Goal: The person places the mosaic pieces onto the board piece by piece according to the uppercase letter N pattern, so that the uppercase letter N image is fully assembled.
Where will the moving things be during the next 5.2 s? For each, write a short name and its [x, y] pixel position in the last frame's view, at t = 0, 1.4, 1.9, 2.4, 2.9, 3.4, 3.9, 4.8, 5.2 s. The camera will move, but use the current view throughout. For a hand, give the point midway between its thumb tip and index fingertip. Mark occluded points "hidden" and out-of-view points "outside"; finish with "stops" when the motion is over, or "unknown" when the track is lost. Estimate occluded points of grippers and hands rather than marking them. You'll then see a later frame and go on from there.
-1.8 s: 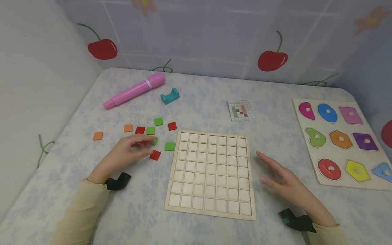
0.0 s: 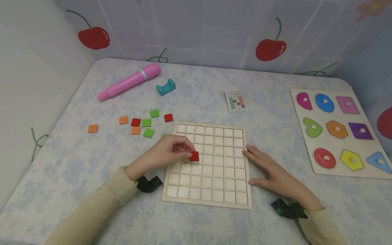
red square tile: [194, 157] [219, 184] stops
green square tile: [166, 139] [166, 139] [166, 139] [166, 138] [168, 139] [189, 155] [188, 157] stops
left hand: [195, 155] [205, 155] [166, 132] [167, 139] [169, 138] [190, 153] [189, 155] [148, 134] [148, 136]

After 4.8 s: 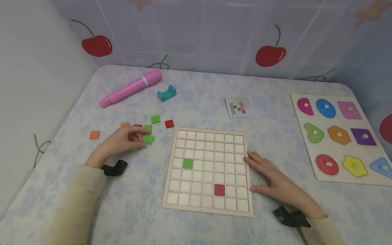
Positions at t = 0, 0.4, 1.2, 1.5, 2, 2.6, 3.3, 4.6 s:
green square tile: [149, 140] [148, 140] [181, 146] [188, 152] stops
left hand: [149, 139] [149, 142] [181, 145] [189, 151] [190, 153] [190, 153] [162, 128] [149, 127]

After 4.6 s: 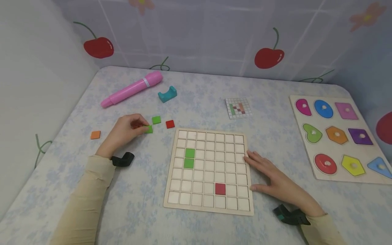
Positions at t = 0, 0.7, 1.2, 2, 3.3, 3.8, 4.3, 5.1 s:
green square tile: [149, 129] [184, 166] [187, 173] stops
orange square tile: [126, 126] [126, 126] [126, 126] [126, 126] [126, 126] [125, 128] [128, 126] [172, 139]
left hand: [151, 127] [186, 162] [189, 171] [190, 174] [129, 125] [131, 126] [133, 123] [175, 138]

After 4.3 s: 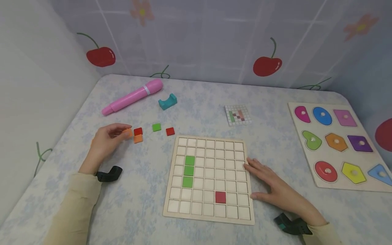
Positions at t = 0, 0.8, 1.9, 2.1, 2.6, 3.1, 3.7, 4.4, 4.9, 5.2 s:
orange square tile: [129, 133] [172, 145] [220, 184] stops
orange square tile: [138, 139] [138, 139] [138, 139] [138, 139] [138, 139] [139, 138] [152, 137] [220, 167] [220, 173] [220, 173]
left hand: [133, 130] [174, 144] [220, 183] [218, 179] [150, 129] [139, 137] [155, 139] [221, 165] [221, 172] [214, 160]

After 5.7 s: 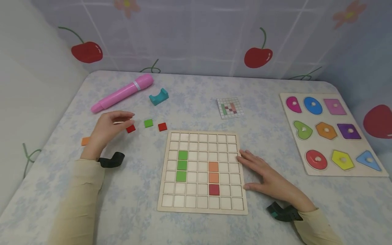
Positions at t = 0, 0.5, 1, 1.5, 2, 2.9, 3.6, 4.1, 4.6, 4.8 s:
red square tile: [130, 129] [130, 130] [131, 131] [162, 135] [200, 169] [203, 177] stops
red square tile: [162, 127] [162, 127] [162, 127] [162, 127] [162, 127] [162, 127] [162, 126] [168, 130] [192, 160] [193, 163]
left hand: [137, 119] [132, 129] [132, 130] [161, 134] [200, 168] [188, 148] [164, 126] [169, 128] [193, 158] [193, 161]

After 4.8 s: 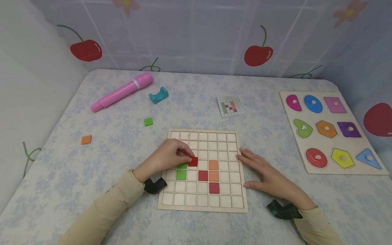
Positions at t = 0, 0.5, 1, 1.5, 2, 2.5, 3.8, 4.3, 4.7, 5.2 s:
green square tile: [148, 122] [148, 122] [148, 122] [148, 121] [160, 140] [179, 179] [180, 186] stops
orange square tile: [86, 140] [86, 140] [86, 140] [86, 140] [86, 140] [86, 140] [86, 140] [87, 138] [121, 130] [209, 148]
left hand: [193, 160] [185, 146] [146, 118] [150, 121] [160, 138] [179, 178] [84, 134] [87, 139] [122, 129] [208, 145]

